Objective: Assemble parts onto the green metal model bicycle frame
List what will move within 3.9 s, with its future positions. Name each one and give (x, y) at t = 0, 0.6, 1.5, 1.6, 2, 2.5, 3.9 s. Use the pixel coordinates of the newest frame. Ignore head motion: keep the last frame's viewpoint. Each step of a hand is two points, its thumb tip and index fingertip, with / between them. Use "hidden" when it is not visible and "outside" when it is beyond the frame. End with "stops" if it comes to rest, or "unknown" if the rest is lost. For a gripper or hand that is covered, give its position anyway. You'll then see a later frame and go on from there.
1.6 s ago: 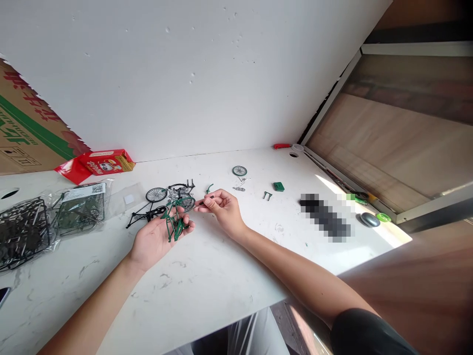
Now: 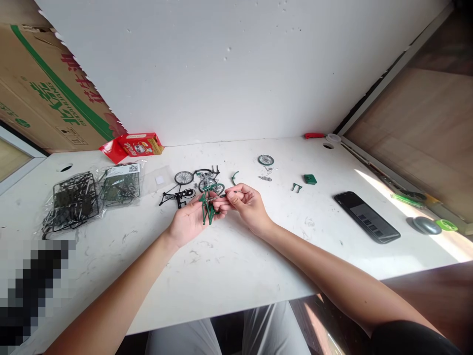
left hand: (204, 200)/(214, 192) (206, 201)/(215, 197) (208, 203)/(215, 198) (208, 203)/(214, 198) (206, 200)/(212, 196) (206, 200)/(212, 196) (212, 206)/(217, 204)
right hand: (229, 191)/(227, 195) (228, 191)/(229, 194) (229, 194)/(216, 194) (230, 194)/(219, 189) (225, 199)/(223, 184) (225, 194)/(219, 190) (285, 192)/(292, 183)

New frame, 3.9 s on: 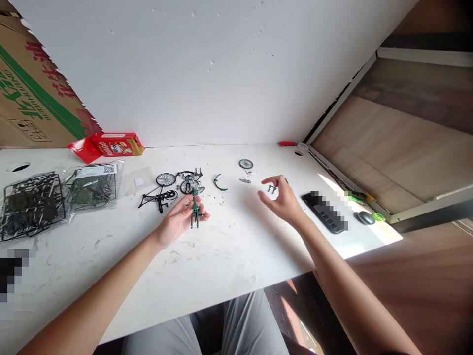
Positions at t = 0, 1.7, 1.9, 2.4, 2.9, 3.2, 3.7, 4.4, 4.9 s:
green model bicycle frame: (195, 207) (192, 207) (191, 208) (186, 206) (187, 210) (186, 211) (186, 208) (187, 207) (185, 204)
small black-handled screwdriver: hidden (220, 182) (203, 182) (206, 192) (198, 200) (197, 201) (199, 201) (201, 200) (196, 198)
left hand: (195, 205)/(199, 204) (191, 204)/(197, 202) (188, 201)/(197, 200) (180, 192)/(194, 199) (181, 193)/(198, 201) (181, 194)/(194, 205) (183, 194)/(197, 204) (187, 199)/(193, 199) (185, 198)/(189, 198)
right hand: (261, 192)/(267, 184) (230, 184)/(220, 184) (206, 183)/(205, 181) (212, 187)/(206, 190) (209, 195)/(201, 200) (209, 196)/(200, 200) (208, 197)/(199, 199) (209, 194)/(198, 194) (203, 197)/(203, 188)

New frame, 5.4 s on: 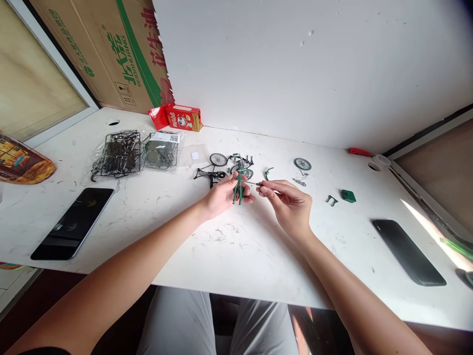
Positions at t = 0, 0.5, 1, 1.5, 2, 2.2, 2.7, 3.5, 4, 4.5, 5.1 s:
green model bicycle frame: (239, 185) (241, 188) (242, 191) (242, 191) (244, 193) (247, 189) (249, 183) (249, 178) (245, 184) (243, 187) (249, 194)
small black-handled screwdriver: (256, 183) (256, 185) (257, 188) (259, 188) hidden hidden hidden hidden hidden (282, 190) (282, 190)
left hand: (241, 178)/(244, 181) (242, 180)/(246, 182) (244, 183)/(247, 184) (245, 183)/(248, 185) (248, 180)/(250, 187) (251, 181)/(252, 188) (249, 185)/(256, 179) (244, 181)/(250, 177) (251, 185)/(255, 181) (250, 190)/(253, 183) (260, 195)/(257, 196)
right hand: (263, 191)/(263, 184) (264, 190)/(262, 185) (265, 189)/(259, 185) (266, 187)/(259, 184) (254, 194)/(253, 188) (245, 202)/(249, 199) (252, 195)/(252, 199) (266, 182)/(263, 183) (277, 177)/(270, 183) (273, 185)/(269, 181) (322, 178)/(315, 172)

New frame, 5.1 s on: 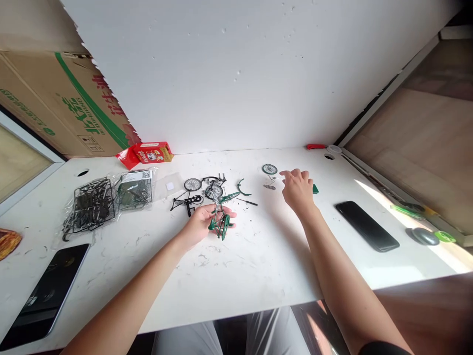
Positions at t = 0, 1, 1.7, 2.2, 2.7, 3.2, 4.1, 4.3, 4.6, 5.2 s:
green model bicycle frame: (220, 214) (215, 205) (219, 202) (216, 206) (215, 206) (216, 207) (208, 203) stops
small silver rack piece: (269, 186) (240, 201) (230, 207) (228, 205) (227, 207) (227, 207) hidden hidden hidden hidden
left hand: (228, 213)/(229, 213) (219, 200)/(218, 201) (222, 204)/(220, 206) (220, 201)/(216, 209) (220, 201)/(216, 209) (222, 203)/(217, 208) (218, 207)/(213, 205) (218, 206)/(212, 202) (217, 206)/(210, 203) (215, 203)/(209, 201)
right hand: (284, 180)/(279, 175) (237, 201)/(234, 199) (232, 209)/(228, 205) (233, 209)/(226, 208) (232, 211)/(226, 209) (231, 212)/(229, 210) (304, 181)/(304, 178) (300, 176)/(296, 175) (286, 183)/(287, 183) (249, 190)/(248, 193)

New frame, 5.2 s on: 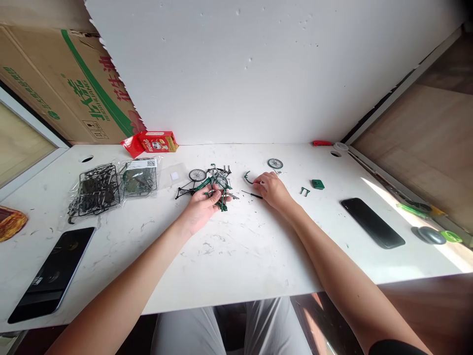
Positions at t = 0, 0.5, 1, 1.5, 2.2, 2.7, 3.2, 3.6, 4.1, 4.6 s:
green model bicycle frame: (217, 189) (204, 185) (205, 186) (206, 186) (208, 187) (209, 189) (211, 190) (215, 192) stops
curved green fender: (247, 178) (234, 188) (228, 190) (226, 193) (234, 181) (228, 192) (229, 196) (229, 192) (230, 194) (230, 199)
left hand: (222, 191)/(216, 191) (214, 186)/(203, 187) (216, 188)/(202, 188) (218, 188)/(205, 189) (221, 190)/(207, 191) (222, 190)/(208, 191) (225, 194)/(210, 193) (228, 199)/(215, 195) (234, 204)/(216, 197) (232, 205)/(213, 195)
right hand: (255, 182)/(254, 185) (246, 186)/(243, 190) (243, 190)/(246, 198) (239, 193)/(236, 199) (250, 183)/(247, 191) (243, 190)/(235, 189) (236, 196)/(236, 193) (238, 194)/(244, 194) (235, 200)/(242, 201) (233, 204)/(239, 204)

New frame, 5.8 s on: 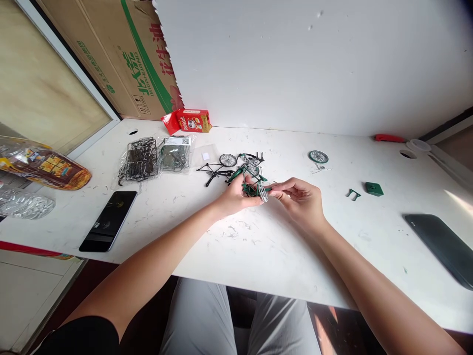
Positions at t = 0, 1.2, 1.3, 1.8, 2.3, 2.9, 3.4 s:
curved green fender: (268, 187) hidden hidden hidden (274, 201) (271, 200) (266, 185)
small silver rack piece: (262, 193) (268, 192) (267, 193) (269, 189) (272, 188) (270, 187) hidden
left hand: (266, 202)/(250, 184) (267, 191)/(261, 180) (266, 189)/(262, 179) (264, 186)/(262, 178) (263, 186)/(263, 177) (264, 185)/(263, 174) (257, 178)/(253, 174)
right hand: (270, 193)/(275, 192) (272, 193)/(278, 195) (272, 193)/(278, 194) (271, 195)/(268, 189) (273, 193)/(271, 189) (274, 194)/(279, 181) (266, 194)/(269, 180)

